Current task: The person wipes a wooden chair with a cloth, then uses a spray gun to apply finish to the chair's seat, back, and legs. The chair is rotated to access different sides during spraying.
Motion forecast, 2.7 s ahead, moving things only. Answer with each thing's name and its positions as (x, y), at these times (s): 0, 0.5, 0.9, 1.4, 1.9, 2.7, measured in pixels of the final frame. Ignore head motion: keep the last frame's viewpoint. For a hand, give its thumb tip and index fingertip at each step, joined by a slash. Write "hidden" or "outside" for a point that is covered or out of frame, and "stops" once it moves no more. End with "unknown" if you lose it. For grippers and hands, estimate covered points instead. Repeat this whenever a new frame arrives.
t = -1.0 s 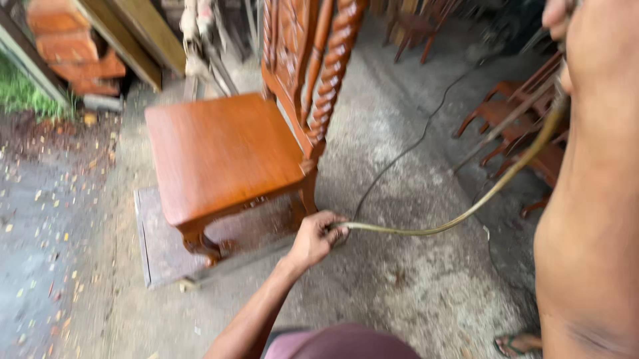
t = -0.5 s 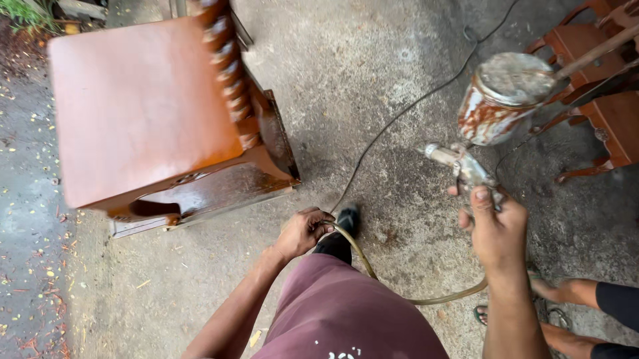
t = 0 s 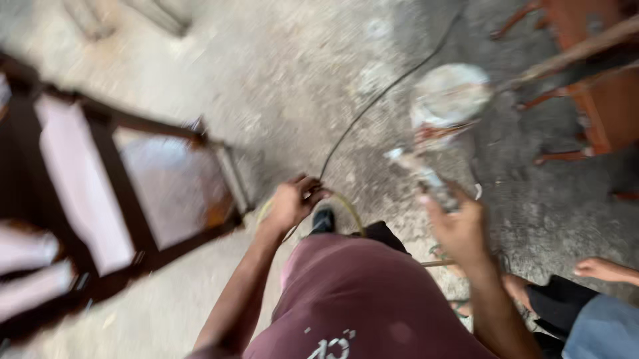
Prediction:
metal spray gun with paint cup: (434, 145) outside outside outside outside (96, 31)
yellowish air hose: (344, 202) (363, 43) (291, 25) (217, 4) outside outside
left hand: (329, 193)/(322, 186) (356, 43)/(343, 46) (289, 28)/(283, 36) (217, 13)/(214, 20) outside outside
right hand: (426, 199)/(430, 182) (459, 2)/outside outside outside outside (114, 2)/(123, 19)

